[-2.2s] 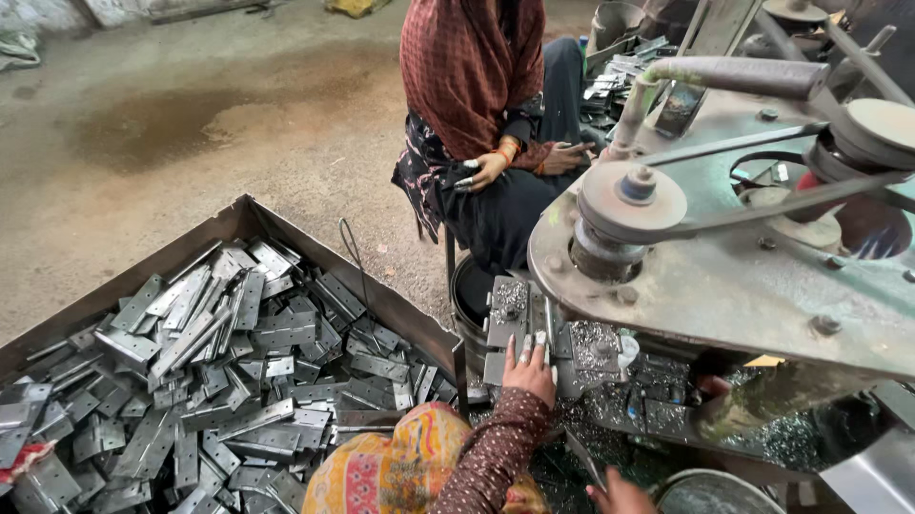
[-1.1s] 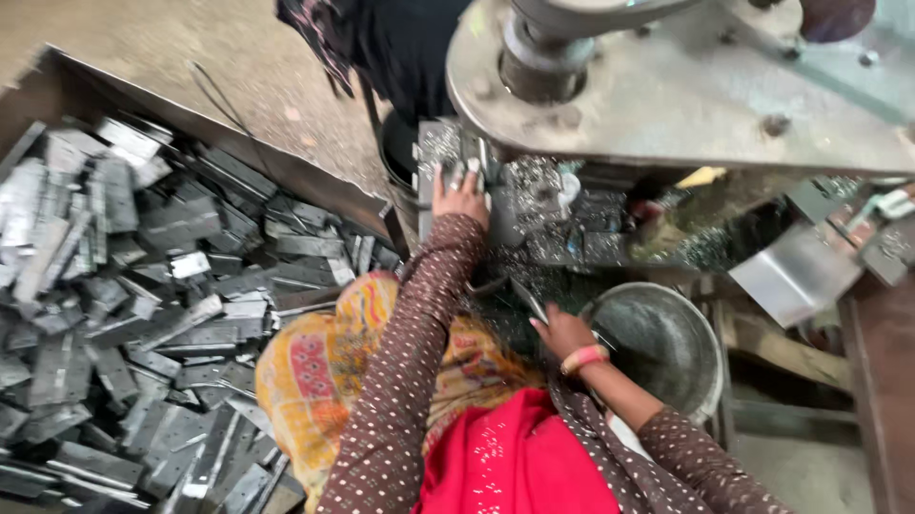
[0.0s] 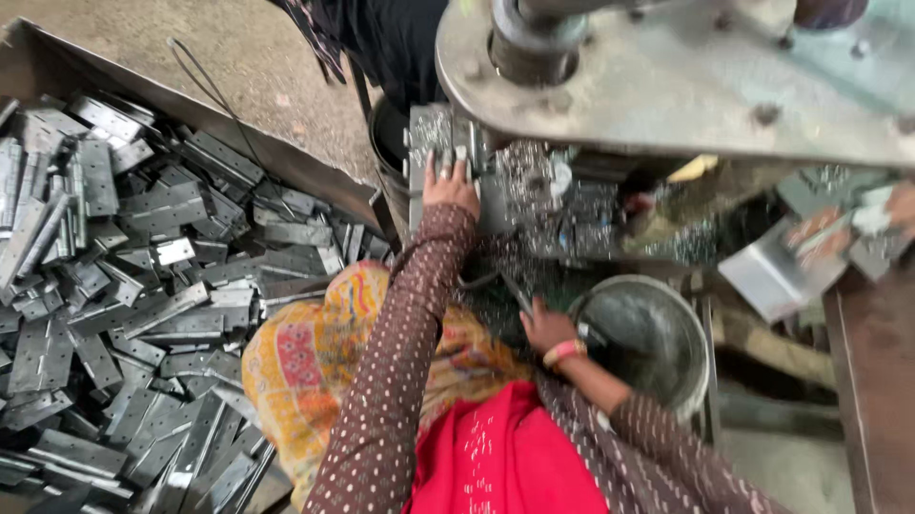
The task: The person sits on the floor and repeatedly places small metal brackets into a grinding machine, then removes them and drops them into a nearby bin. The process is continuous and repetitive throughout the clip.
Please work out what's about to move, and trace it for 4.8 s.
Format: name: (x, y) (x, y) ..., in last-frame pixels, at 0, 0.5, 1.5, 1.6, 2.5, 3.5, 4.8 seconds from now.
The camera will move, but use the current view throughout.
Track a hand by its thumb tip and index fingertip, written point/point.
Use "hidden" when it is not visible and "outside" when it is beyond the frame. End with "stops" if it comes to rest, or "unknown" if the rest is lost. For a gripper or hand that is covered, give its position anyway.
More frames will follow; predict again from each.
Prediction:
metal machine lever: (516, 293) (539, 282) (529, 279) (530, 278) (524, 291) (525, 289) (520, 280)
steel hinge: (469, 148) (489, 218) (486, 222) (489, 205) (485, 190) (478, 154) (485, 147)
left hand: (476, 193)/(474, 197) (494, 262)/(487, 248) (502, 246)/(476, 231) (499, 238)/(478, 233) (486, 230)/(476, 219) (486, 214)/(482, 208) (411, 280)/(399, 271)
right hand: (527, 315)/(543, 306) (543, 264)/(556, 251) (529, 309)/(541, 274) (532, 307)/(545, 278) (527, 317)/(541, 314) (530, 312)/(544, 301) (580, 343)/(587, 320)

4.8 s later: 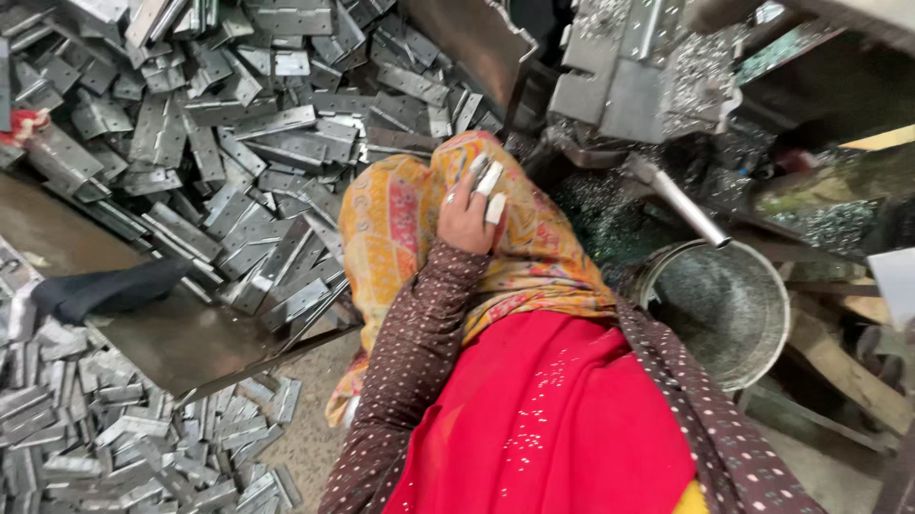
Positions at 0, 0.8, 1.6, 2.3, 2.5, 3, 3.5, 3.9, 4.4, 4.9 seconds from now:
metal machine lever: (686, 208) (686, 208) (686, 208) (633, 225) (631, 224) (636, 224) (613, 245) (604, 259) stops
steel hinge: hidden hidden (398, 137) (464, 114) (576, 112) (618, 146) (622, 119) (618, 106) (629, 92) (628, 80)
left hand: (496, 203)/(486, 190) (469, 252)/(461, 223) (403, 141)/(397, 134) (419, 130)/(425, 112) (544, 136)/(557, 108) (608, 199)/(588, 193) (605, 190)/(591, 173) (621, 153)/(601, 136) (619, 155)/(608, 150) (612, 128)/(612, 120)
right hand: (650, 320)/(666, 299) (637, 284)/(650, 265) (661, 244)/(690, 204) (628, 255)/(653, 238) (626, 252)/(651, 235) (627, 250)/(656, 232) (612, 275)/(627, 266) (609, 280)/(627, 274) stops

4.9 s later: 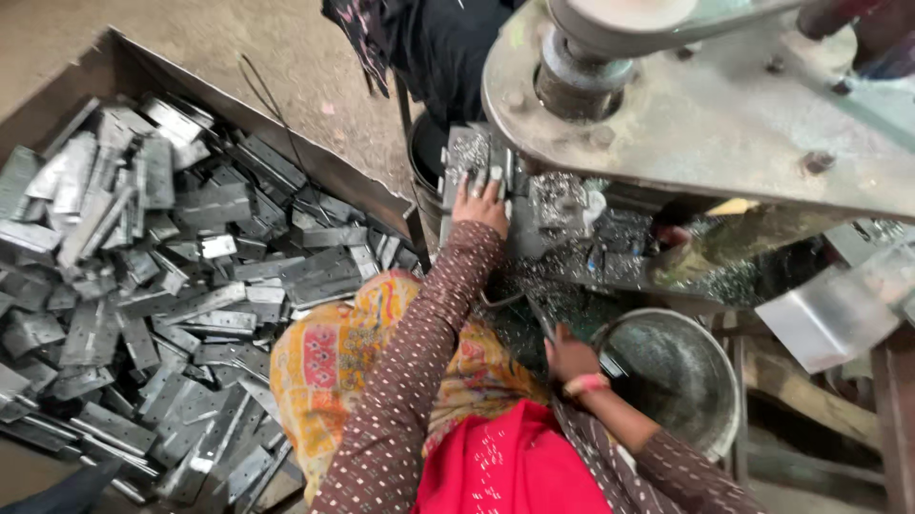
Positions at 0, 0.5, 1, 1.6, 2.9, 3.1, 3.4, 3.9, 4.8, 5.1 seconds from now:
metal machine lever: (540, 318) (556, 299) (549, 294) (550, 295) (542, 321) (556, 319) (540, 318) (545, 318) (569, 303) (559, 303)
steel hinge: (508, 171) (521, 246) (485, 217) (512, 209) (510, 200) (514, 198) (509, 180) (507, 170) (514, 160) (514, 160)
left hand: (504, 210)/(506, 203) (528, 273)/(522, 252) (525, 234)/(520, 229) (524, 248)/(504, 242) (505, 250)/(500, 247) (509, 246)/(505, 248) (509, 233)/(506, 229) (505, 209)/(507, 202) (338, 228)/(334, 223) (330, 251)/(326, 246)
right hand: (547, 337)/(562, 329) (564, 296)/(574, 285) (564, 297)/(577, 287) (555, 311)/(570, 305) (549, 346)/(566, 335) (554, 336)/(574, 323) (548, 344)/(565, 332) (546, 337)/(561, 332) (565, 330)/(585, 324) (558, 324)/(578, 312)

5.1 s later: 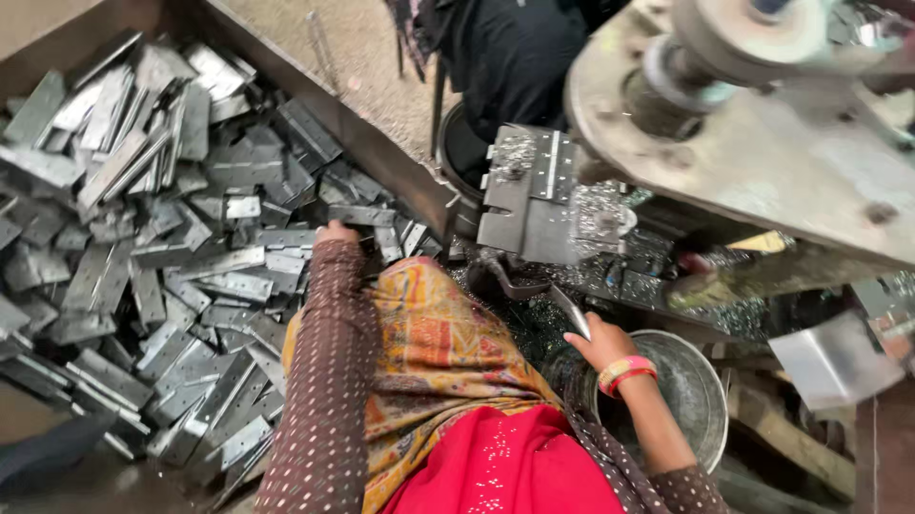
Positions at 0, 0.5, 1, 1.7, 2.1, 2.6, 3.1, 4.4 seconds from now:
steel hinge: (343, 233) (497, 202) (552, 234) (548, 211) (547, 215) (544, 192) (546, 181) (546, 232)
left hand: (346, 231)/(342, 225) (496, 238)/(495, 216) (553, 280)/(536, 272) (551, 249)/(533, 243) (542, 253)/(527, 251) (535, 245)/(526, 244) (543, 240)/(534, 236) (539, 295)/(540, 274)
right hand: (568, 334)/(588, 324) (561, 331)/(582, 325) (564, 334)/(587, 324) (565, 329)/(586, 325) (561, 349)/(579, 329) (555, 346)/(574, 337) (554, 343)/(573, 342) (577, 309)/(590, 300)

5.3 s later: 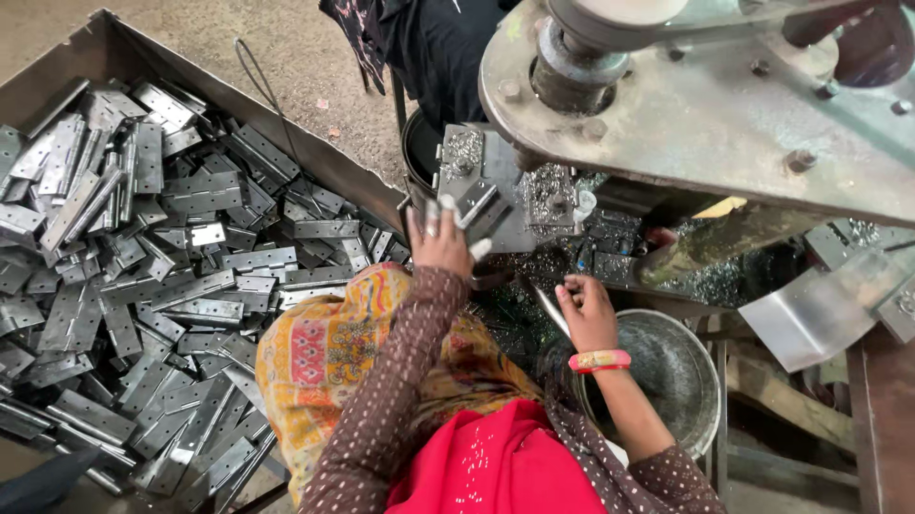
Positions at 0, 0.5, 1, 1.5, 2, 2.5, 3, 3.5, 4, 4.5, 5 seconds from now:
metal machine lever: (552, 310) (530, 319) (532, 320) (535, 316) (533, 310) (538, 308) (550, 304) (550, 311) (550, 311) (539, 303) (541, 300)
steel hinge: (480, 210) (501, 210) (501, 195) (504, 200) (506, 180) (505, 170) (504, 160) stops
steel hinge: hidden hidden hidden hidden hidden hidden hidden (337, 207) (351, 225) (456, 199) (500, 218)
left hand: (482, 241)/(453, 231) (506, 250)/(496, 234) (503, 235)/(491, 230) (504, 254)/(493, 250) (508, 235)/(500, 233) (504, 208)/(497, 208) (393, 206)/(389, 196) (337, 220)/(337, 206) (348, 235)/(350, 220) (442, 226)/(451, 213) (476, 241)/(481, 227)
right hand: (560, 291)/(570, 283) (533, 334)/(553, 319) (534, 342)/(552, 328) (539, 344)/(556, 332) (537, 338)/(553, 331) (539, 335)/(560, 326) (551, 327)/(567, 317) (547, 333)/(564, 322) (544, 329)/(562, 309) (537, 328)/(557, 314) (537, 325)/(558, 313)

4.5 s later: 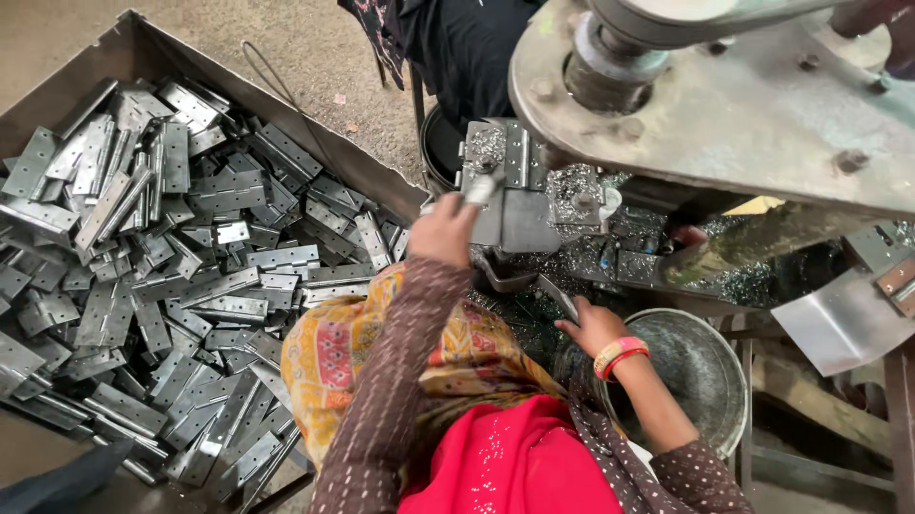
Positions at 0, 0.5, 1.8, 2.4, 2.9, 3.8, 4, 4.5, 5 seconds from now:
metal machine lever: (559, 298) (561, 295) (565, 301) (562, 315) (560, 316) (553, 318) (561, 304) (566, 301) (575, 305)
steel hinge: (476, 196) (519, 213) (522, 202) (525, 206) (523, 197) (523, 170) (522, 169) (548, 247) (494, 199)
left hand: (462, 223)/(471, 210) (494, 238)/(500, 223) (523, 251)/(511, 247) (520, 252)/(514, 249) (519, 249)/(512, 249) (519, 209)/(520, 207) (523, 222)/(520, 216) (531, 259)/(530, 250) (496, 226)/(472, 209)
right hand: (558, 323)/(577, 310) (558, 320)/(578, 308) (558, 323)/(579, 308) (560, 333)/(582, 317) (557, 335)/(575, 318) (549, 335)/(568, 323) (563, 320)/(583, 313) (585, 283)/(602, 268) (586, 286)/(597, 275)

